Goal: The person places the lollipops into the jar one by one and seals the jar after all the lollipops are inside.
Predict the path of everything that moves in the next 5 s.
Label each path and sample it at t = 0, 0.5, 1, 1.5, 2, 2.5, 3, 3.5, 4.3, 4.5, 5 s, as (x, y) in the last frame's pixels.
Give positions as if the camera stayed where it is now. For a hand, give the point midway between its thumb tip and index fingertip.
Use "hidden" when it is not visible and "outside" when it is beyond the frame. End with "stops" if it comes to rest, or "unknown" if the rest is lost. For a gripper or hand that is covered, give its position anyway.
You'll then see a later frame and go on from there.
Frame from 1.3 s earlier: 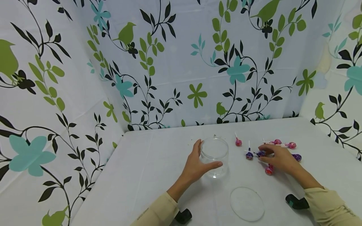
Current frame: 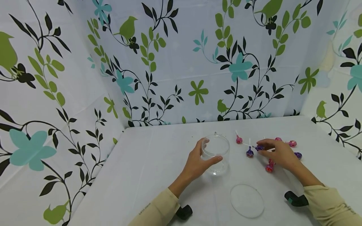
purple lollipop: (260, 148) (256, 144) (251, 139) (243, 137) (231, 136) (226, 138) (222, 141) (221, 142) (214, 154) hidden hidden
right hand: (254, 148) (250, 144) (245, 140) (238, 137) (227, 137) (221, 138) (217, 141) (216, 142) (231, 139) (238, 137) (253, 136)

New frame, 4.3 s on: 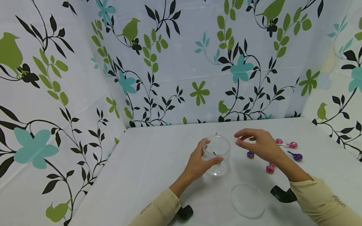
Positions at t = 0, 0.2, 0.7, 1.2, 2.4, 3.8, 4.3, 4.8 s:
right hand: (232, 140) (239, 137) (254, 137) (266, 137) (286, 146) (291, 156) stops

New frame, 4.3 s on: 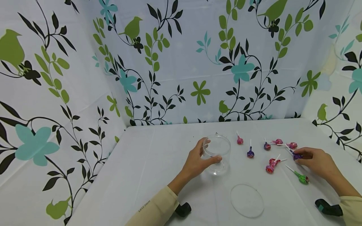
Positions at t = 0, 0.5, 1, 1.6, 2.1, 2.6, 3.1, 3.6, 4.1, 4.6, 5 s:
purple lollipop: (297, 156) (296, 156) (295, 154) (287, 150) (282, 146) (275, 142) (267, 139) (261, 137) (252, 135) (242, 137) (235, 136)
right hand: (292, 157) (292, 156) (291, 155) (282, 150) (276, 147) (269, 143) (261, 140) (254, 137) (246, 136) (237, 137) (230, 137)

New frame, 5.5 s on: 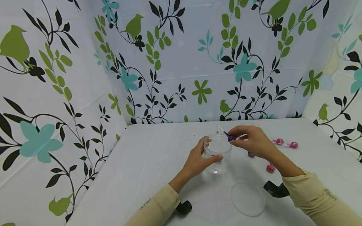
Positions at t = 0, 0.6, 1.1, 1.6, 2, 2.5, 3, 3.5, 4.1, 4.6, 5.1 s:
purple lollipop: (231, 137) (226, 140) (223, 162) stops
right hand: (226, 138) (221, 140) (219, 142) (227, 139) (235, 138) (249, 140) (261, 142) (267, 145) (272, 151) (272, 157) (272, 159)

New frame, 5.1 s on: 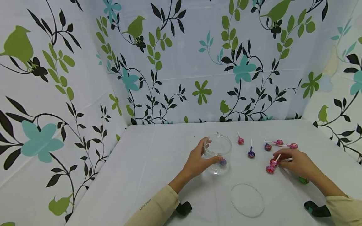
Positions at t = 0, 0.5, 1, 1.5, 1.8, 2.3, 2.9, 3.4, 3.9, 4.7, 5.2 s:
red lollipop: (273, 162) (273, 162) (273, 162) (273, 160) (273, 157) (269, 152) (259, 148) (250, 145) (240, 142) (224, 142) (220, 142)
right hand: (271, 160) (273, 160) (273, 162) (273, 161) (273, 158) (267, 153) (258, 148) (251, 146) (240, 144) (225, 142) (221, 142)

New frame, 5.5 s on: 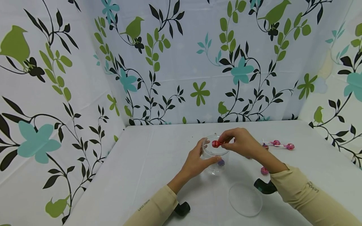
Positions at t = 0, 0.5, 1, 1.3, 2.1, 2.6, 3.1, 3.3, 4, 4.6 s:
red lollipop: (216, 144) (213, 146) (211, 166) stops
right hand: (217, 144) (214, 146) (215, 145) (224, 141) (243, 141) (245, 143) (246, 147) (246, 149) (248, 153) (247, 152)

